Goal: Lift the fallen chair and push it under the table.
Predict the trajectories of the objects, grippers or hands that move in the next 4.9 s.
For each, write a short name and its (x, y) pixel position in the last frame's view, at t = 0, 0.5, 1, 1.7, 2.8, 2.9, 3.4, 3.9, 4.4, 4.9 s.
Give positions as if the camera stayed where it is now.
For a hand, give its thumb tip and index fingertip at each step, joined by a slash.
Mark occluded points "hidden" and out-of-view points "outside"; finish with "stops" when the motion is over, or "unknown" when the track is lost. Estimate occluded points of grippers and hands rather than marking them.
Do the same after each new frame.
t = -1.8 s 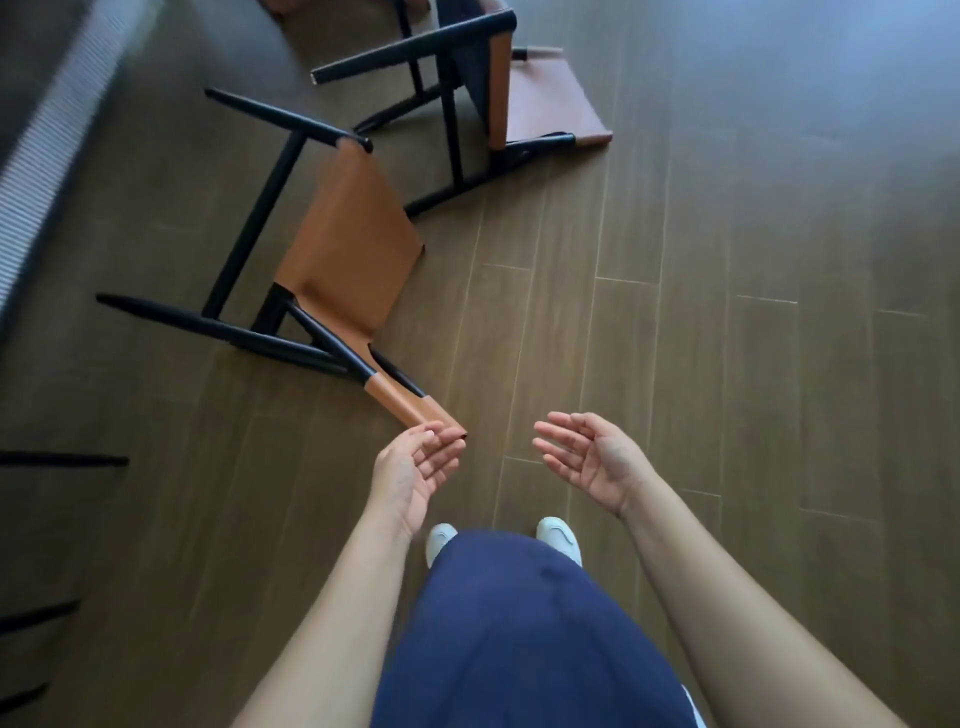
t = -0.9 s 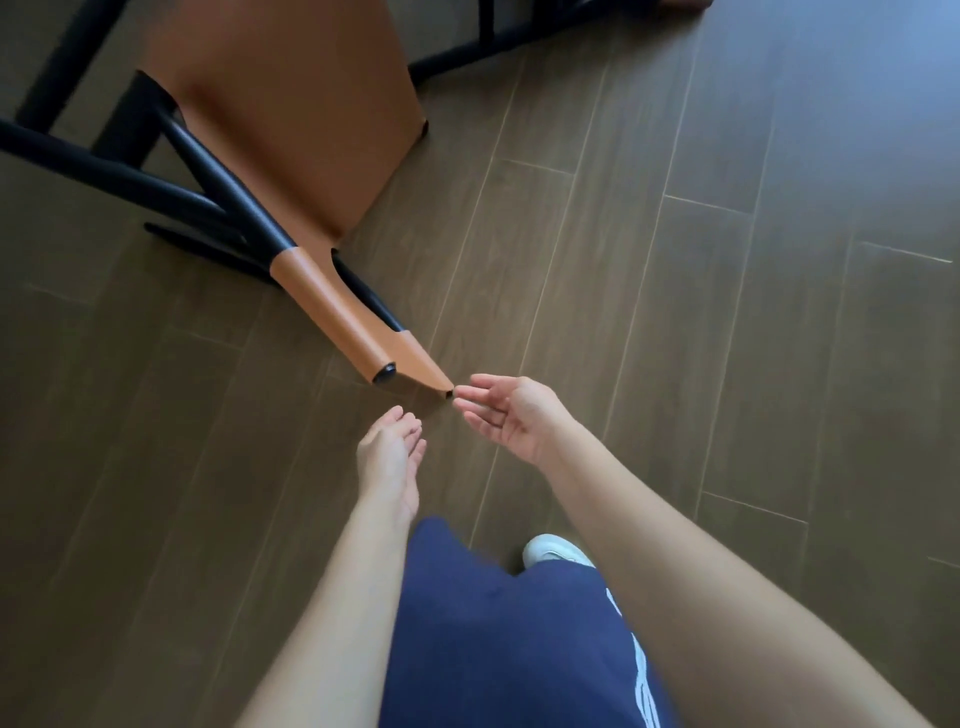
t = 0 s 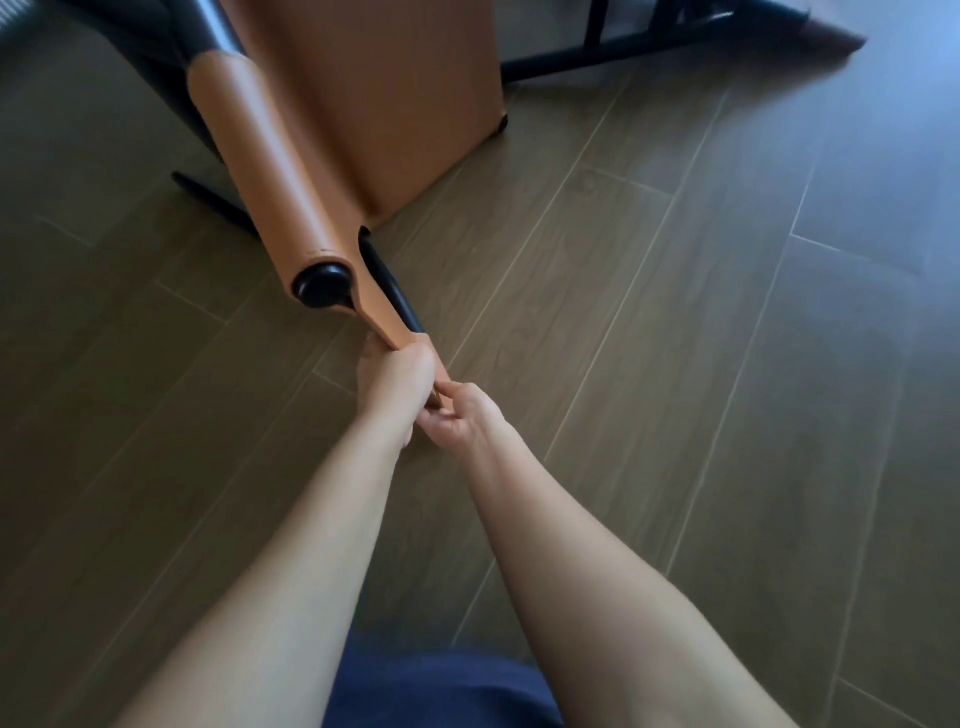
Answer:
tan leather chair with black frame: (315, 128) (318, 108) (277, 47) outside outside outside outside outside outside outside
left hand: (417, 355)/(412, 347) (399, 337)/(399, 311) (312, 174)/(323, 186) outside unknown
right hand: (427, 382)/(413, 389) (429, 373)/(425, 368) (387, 272)/(395, 292) (253, 81)/(291, 142) outside outside unknown

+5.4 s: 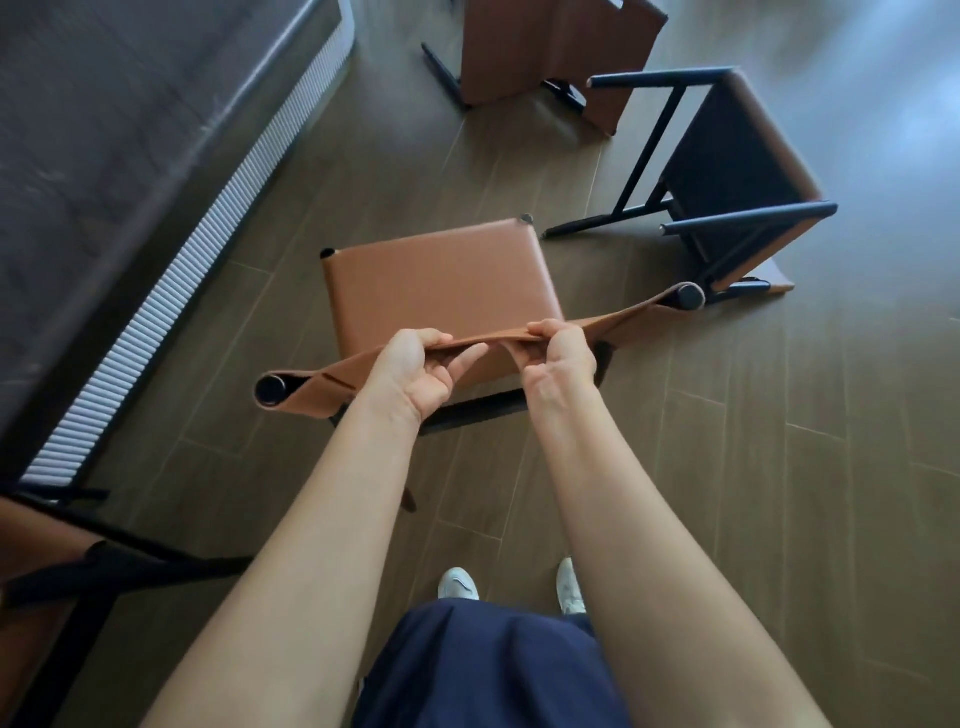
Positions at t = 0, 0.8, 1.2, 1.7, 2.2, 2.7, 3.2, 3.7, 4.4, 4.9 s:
tan leather chair with black frame: (450, 323) (459, 372) (468, 374) (501, 358) (497, 305) (462, 253) (446, 206) (406, 154) (153, 169) (111, 221)
left hand: (458, 342)/(461, 328) (483, 394)/(482, 385) (455, 387)/(463, 395) (420, 390)/(416, 396) (410, 318)/(407, 330) (401, 237)/(391, 256) (383, 201)/(372, 185) (302, 154)/(288, 134) (21, 196)/outside outside
right hand: (521, 335)/(534, 322) (542, 384)/(550, 372) (550, 373)/(548, 371) (565, 370)/(560, 356) (552, 296)/(549, 287) (542, 235)/(534, 224) (527, 168)/(521, 171) (439, 73)/(432, 64) (146, 71)/(141, 46) (99, 133)/(96, 125)

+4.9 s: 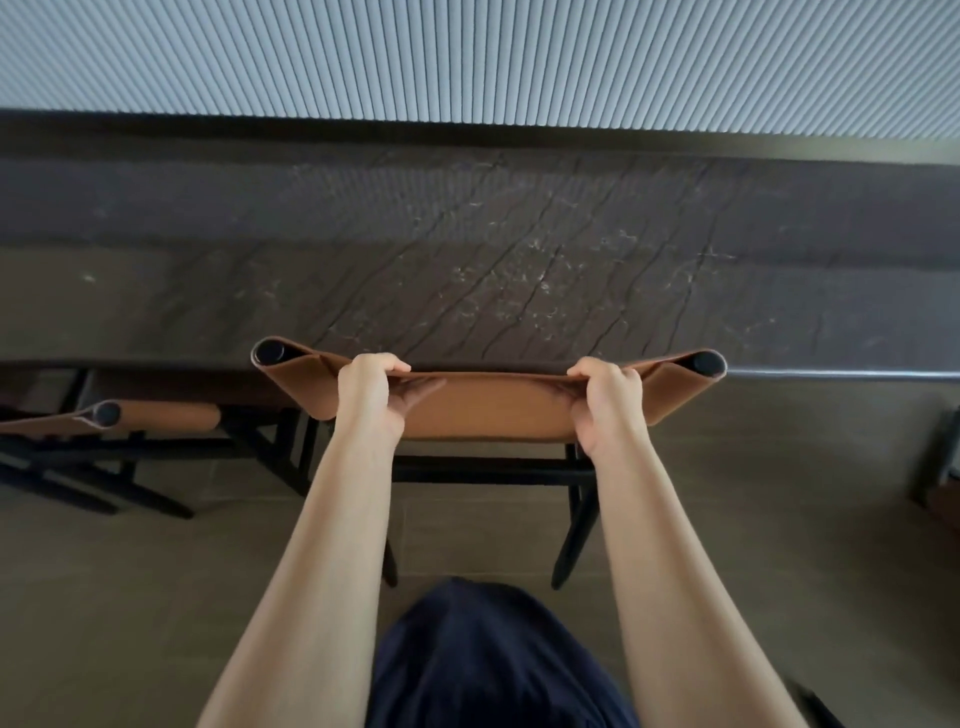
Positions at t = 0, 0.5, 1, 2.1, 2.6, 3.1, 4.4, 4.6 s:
tan leather chair with black frame: (487, 420) (491, 432) (477, 452) (489, 401) (491, 404) (498, 407) (505, 446) (496, 455)
left hand: (413, 375)/(405, 354) (410, 376)/(401, 358) (406, 393)/(398, 384) (423, 382)/(416, 366) (430, 406)/(409, 394) (430, 412)/(423, 400) (425, 455)/(423, 439) (428, 451)/(424, 438)
right hand: (567, 371)/(577, 357) (563, 373)/(569, 359) (550, 382)/(563, 385) (557, 385)/(565, 367) (564, 411)/(570, 398) (563, 417)/(569, 402) (568, 443)/(564, 444) (594, 452)/(577, 453)

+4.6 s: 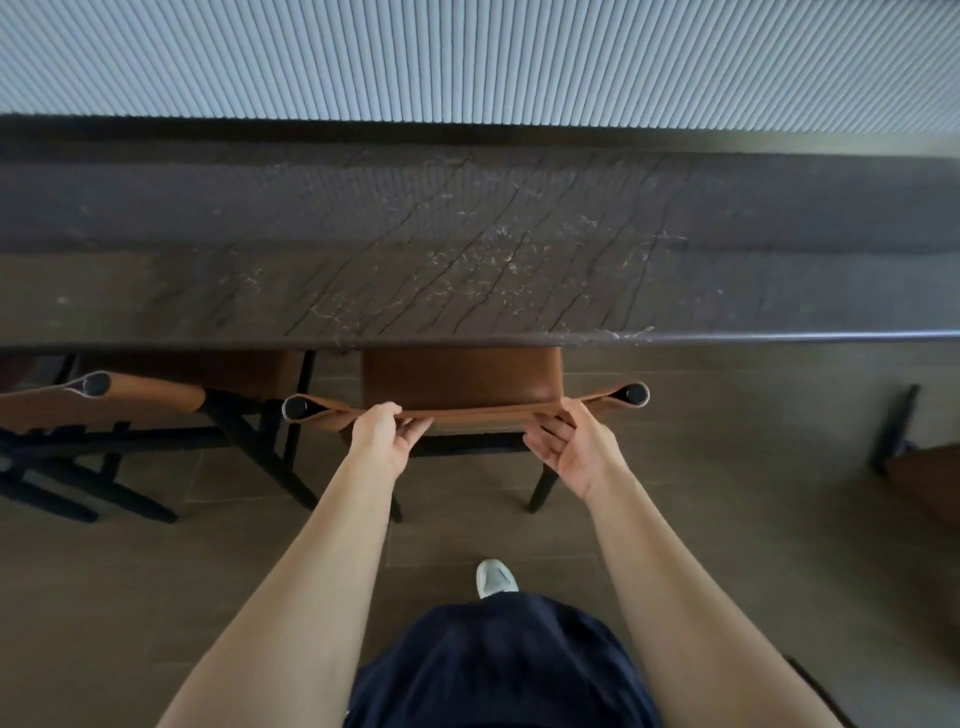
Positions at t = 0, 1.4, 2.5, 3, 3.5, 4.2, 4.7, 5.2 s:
tan leather chair with black frame: (465, 402) outside stops
left hand: (404, 409)/(401, 400) outside unknown
right hand: (557, 402)/(543, 408) outside unknown

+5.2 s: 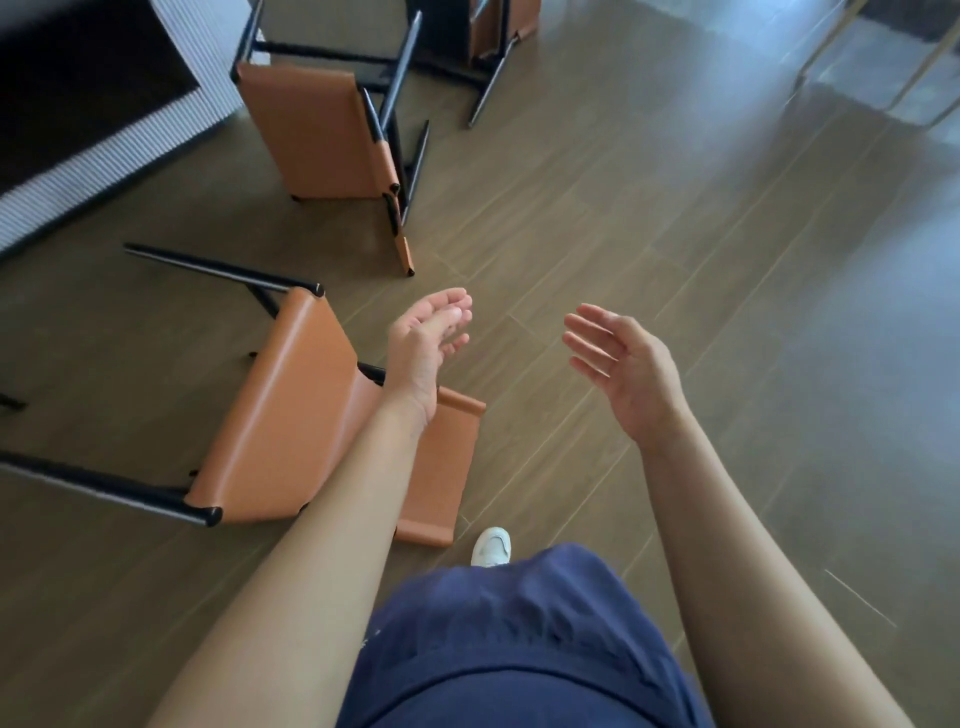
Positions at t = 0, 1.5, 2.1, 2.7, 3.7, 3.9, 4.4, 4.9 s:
left hand: (457, 314)/(467, 297) (498, 435)/(485, 419) (448, 467)/(439, 458) (440, 465)/(436, 456) (463, 488)/(456, 478) (464, 490)/(457, 481) (464, 487)/(457, 479) (465, 481)/(456, 468)
right hand: (601, 319)/(575, 311) (537, 345)/(524, 358) (465, 424)/(457, 433) (456, 442)/(448, 451) (475, 459)/(468, 470) (474, 457)/(469, 467) (462, 461)/(455, 464) (464, 464)/(459, 465)

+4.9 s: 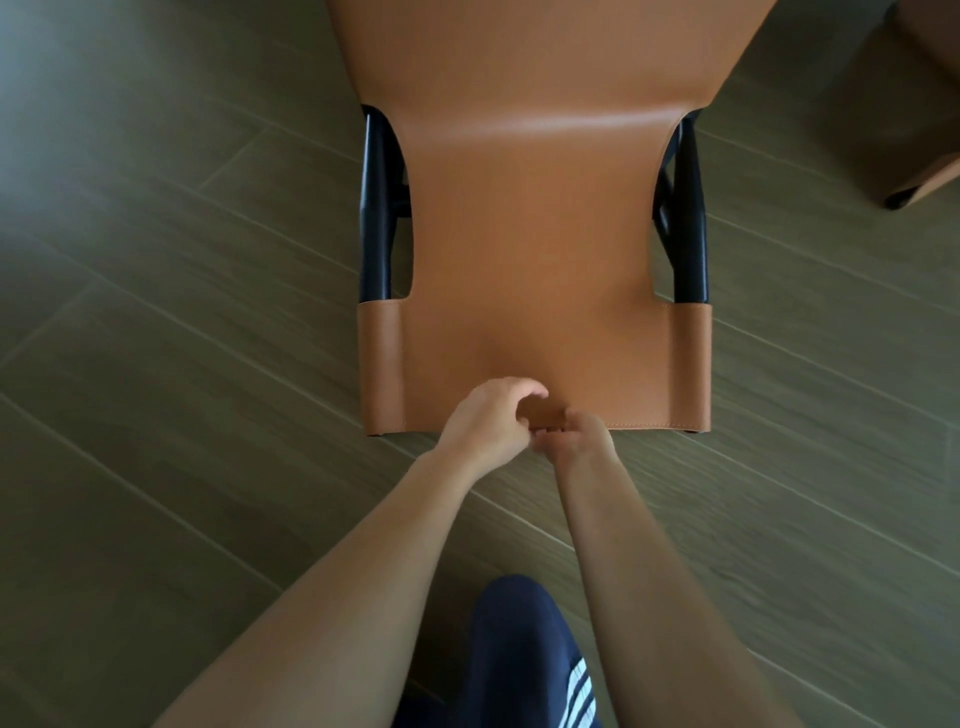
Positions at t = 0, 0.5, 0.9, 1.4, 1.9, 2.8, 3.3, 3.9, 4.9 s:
tan leather chair with black frame: (535, 128) (539, 53) outside outside outside outside outside outside outside
left hand: (522, 413)/(546, 384) (493, 428)/(534, 346) (370, 59)/outside unknown
right hand: (557, 411)/(550, 405) (590, 410)/(570, 397) (653, 35)/(598, 44) unknown

